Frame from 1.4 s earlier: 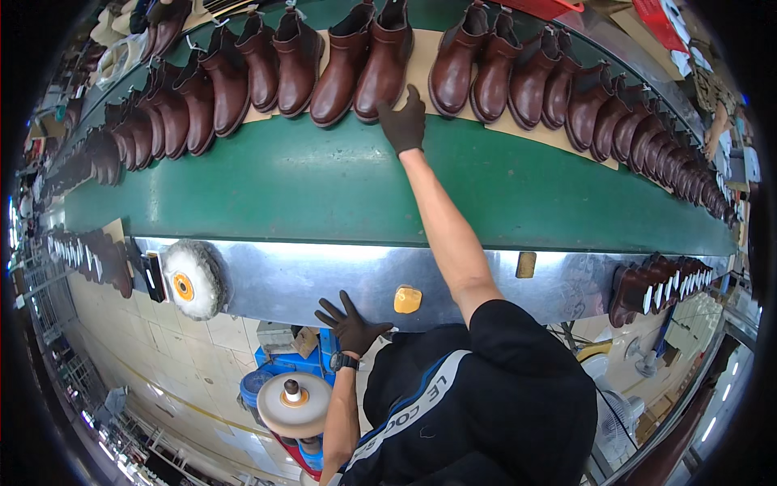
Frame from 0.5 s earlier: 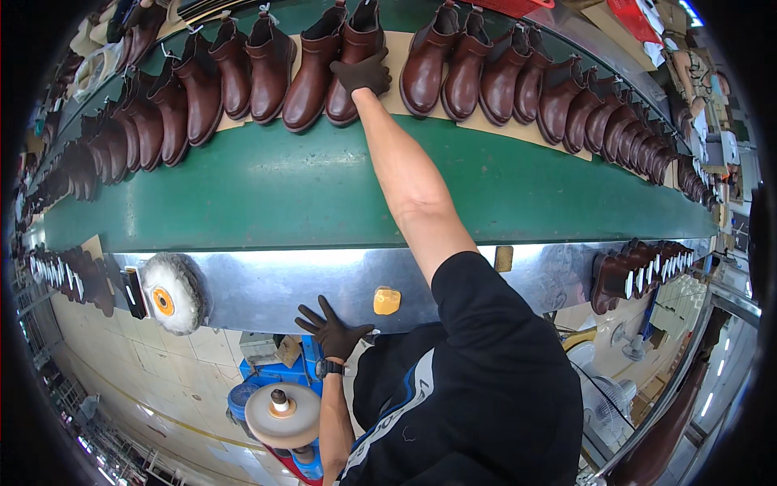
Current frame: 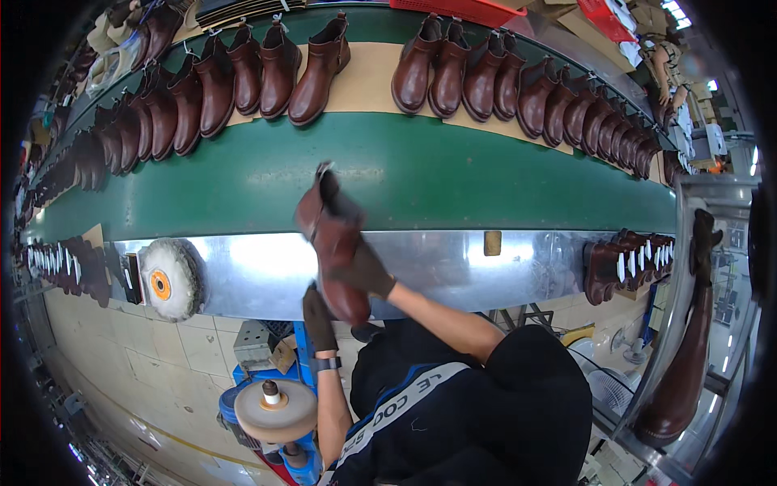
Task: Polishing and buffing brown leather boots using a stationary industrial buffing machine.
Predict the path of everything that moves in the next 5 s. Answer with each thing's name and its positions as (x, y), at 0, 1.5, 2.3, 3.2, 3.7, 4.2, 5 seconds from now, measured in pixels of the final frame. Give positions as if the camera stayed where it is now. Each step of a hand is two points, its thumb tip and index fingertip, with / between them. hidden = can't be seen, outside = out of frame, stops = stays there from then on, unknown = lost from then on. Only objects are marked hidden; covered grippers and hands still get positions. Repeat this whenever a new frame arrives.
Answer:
brown leather ankle boot: (334, 247) (299, 325) (388, 399) (360, 391) (380, 393) (367, 415) (368, 423)
yellow polishing wax block: (382, 284) (382, 284) (382, 284) (382, 284) (382, 284) (387, 261) (321, 403)
left hand: (330, 302)/(315, 283) (273, 332)/(298, 304) (348, 398)/(368, 377) (292, 392)/(296, 369) (339, 399)/(345, 381) (341, 416)/(338, 405) (339, 429)/(335, 418)
right hand: (325, 274)/(332, 229) (341, 86)/(349, 55) (428, 382)/(384, 363) (391, 403)/(381, 392) (386, 403)/(376, 380) (389, 252)/(392, 242) (333, 389)/(341, 382)

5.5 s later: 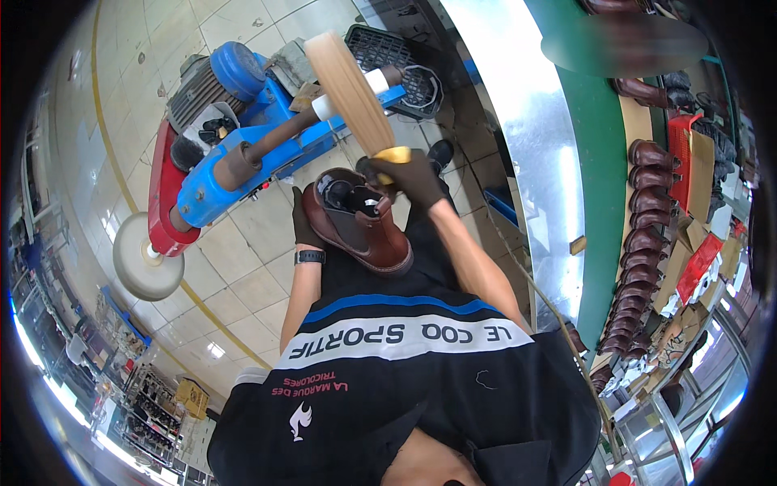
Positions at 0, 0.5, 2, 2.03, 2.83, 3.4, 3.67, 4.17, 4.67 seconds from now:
brown leather ankle boot: (357, 222) (433, 230) (429, 183) (430, 195) (366, 213) (365, 205) (378, 231) (449, 226) (428, 209)
yellow polishing wax block: (392, 157) (546, 155) stops
left hand: (294, 187)/(324, 177) (362, 168)/(391, 173) (354, 120)/(373, 119) (351, 127)/(375, 123) (362, 190)/(389, 188) (365, 198)/(400, 197) (358, 193)/(396, 190) (381, 161)/(387, 145) (336, 120)/(386, 127)
right hand: (380, 166)/(383, 168) (528, 190)/(541, 159) (429, 208)/(425, 193) (433, 215)/(428, 202) (380, 230)/(375, 181) (380, 204)/(372, 181) (395, 266)/(386, 223) (458, 289)/(461, 273) (421, 256)/(430, 236)

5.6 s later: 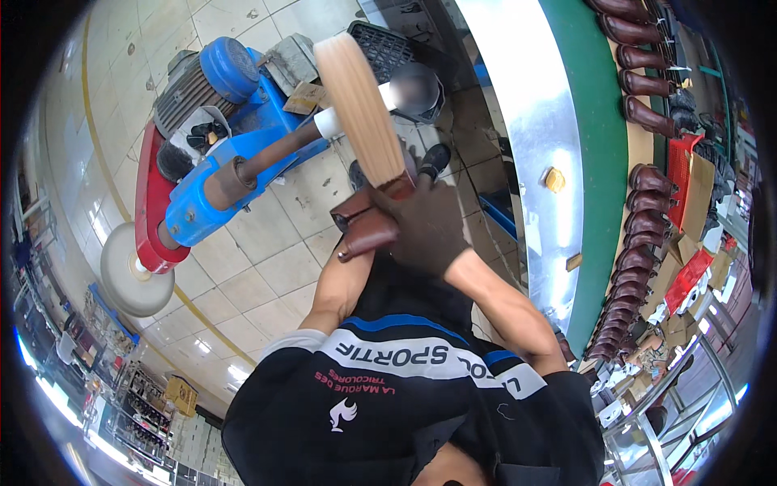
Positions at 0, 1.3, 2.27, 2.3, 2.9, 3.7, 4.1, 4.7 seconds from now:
brown leather ankle boot: (374, 219) (359, 201) (433, 211) (457, 229) (409, 222) (407, 206) (388, 242) (400, 236)
left hand: (382, 172)/(396, 163) (276, 153)/(288, 151) (485, 207)/(479, 186) (491, 231)/(491, 211) (348, 163)/(356, 157) (354, 156)/(366, 158) (317, 195)/(338, 190) (331, 207)/(360, 198)
right hand: (396, 232)/(382, 196) (428, 210)/(409, 203) (399, 249)/(377, 229) (423, 239)/(386, 234) (416, 218)/(393, 215) (404, 188)/(379, 195) (392, 225)/(375, 226) (435, 304)/(434, 228)

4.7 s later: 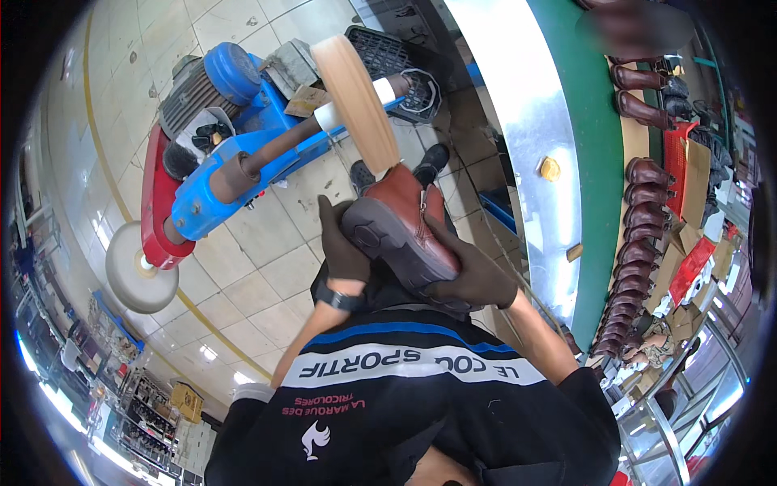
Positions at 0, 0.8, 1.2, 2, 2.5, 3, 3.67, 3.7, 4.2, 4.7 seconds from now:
brown leather ankle boot: (398, 228) (397, 213) (415, 201) (421, 199) (407, 212) (396, 200) (388, 166) (391, 162) (485, 204) (496, 202)
left hand: (331, 202)/(359, 194) (382, 181)/(388, 161) (387, 172)/(395, 159) (386, 183)/(398, 166) (360, 183)/(375, 164) (367, 186)/(372, 165) (334, 133)/(374, 134) (337, 133)/(376, 135) (454, 265)/(455, 249) (506, 151)/(511, 152)
right hand: (434, 294)/(431, 220) (396, 280)/(432, 201) (414, 251)/(439, 181) (411, 255)/(436, 194) (421, 182)/(417, 166) (406, 163)/(396, 159) (405, 128)/(387, 142) (404, 125)/(386, 140) (485, 213)/(497, 180) (550, 196)/(530, 172)

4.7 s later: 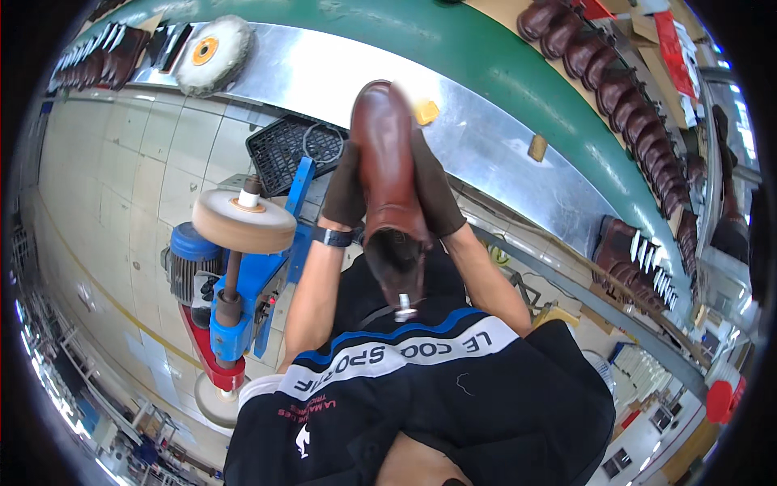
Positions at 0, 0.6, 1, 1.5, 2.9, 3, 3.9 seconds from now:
brown leather ankle boot: (388, 188) (391, 199) (371, 220) (345, 204) (390, 212) (401, 203) outside
left hand: (353, 148)/(371, 138) (332, 195)/(358, 173) (280, 238)/(305, 208) (277, 211)/(288, 193) (338, 230)/(339, 214) (316, 216)/(344, 202) outside
right hand: (421, 140)/(399, 136) (419, 276)/(421, 223) (382, 249)/(378, 241) (336, 260)/(322, 226) (414, 213)/(406, 205) (442, 197)/(431, 197) (600, 2)/outside

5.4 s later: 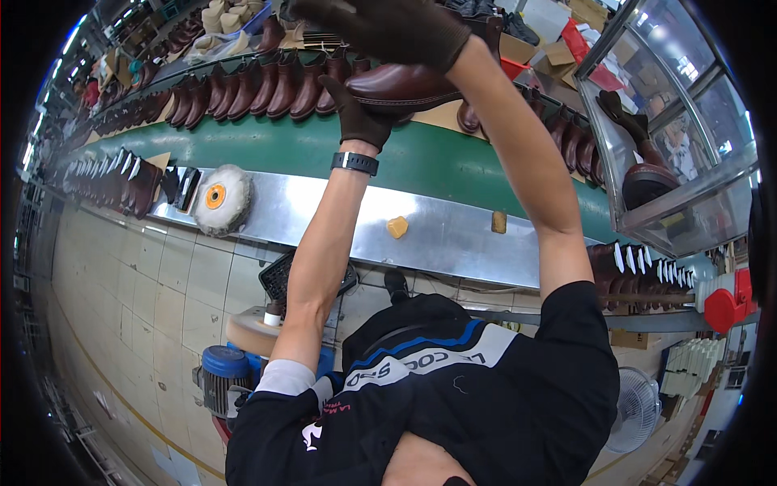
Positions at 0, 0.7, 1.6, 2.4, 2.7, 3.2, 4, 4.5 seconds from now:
brown leather ankle boot: (407, 83) (432, 109) (445, 98) stops
brown leather ankle boot: (406, 92) (406, 92) (406, 92) (411, 99) (408, 103) (361, 264) (370, 336) (358, 332)
left hand: (317, 78)/(369, 58) (424, 167)/(410, 133) unknown
right hand: (305, 5)/outside (425, 97)/(434, 99) (413, 191)/(430, 172) (393, 105)/(422, 105) (395, 106)/(416, 106) (394, 275)/(383, 245) (408, 349)/(397, 336) (370, 372)/(346, 352)

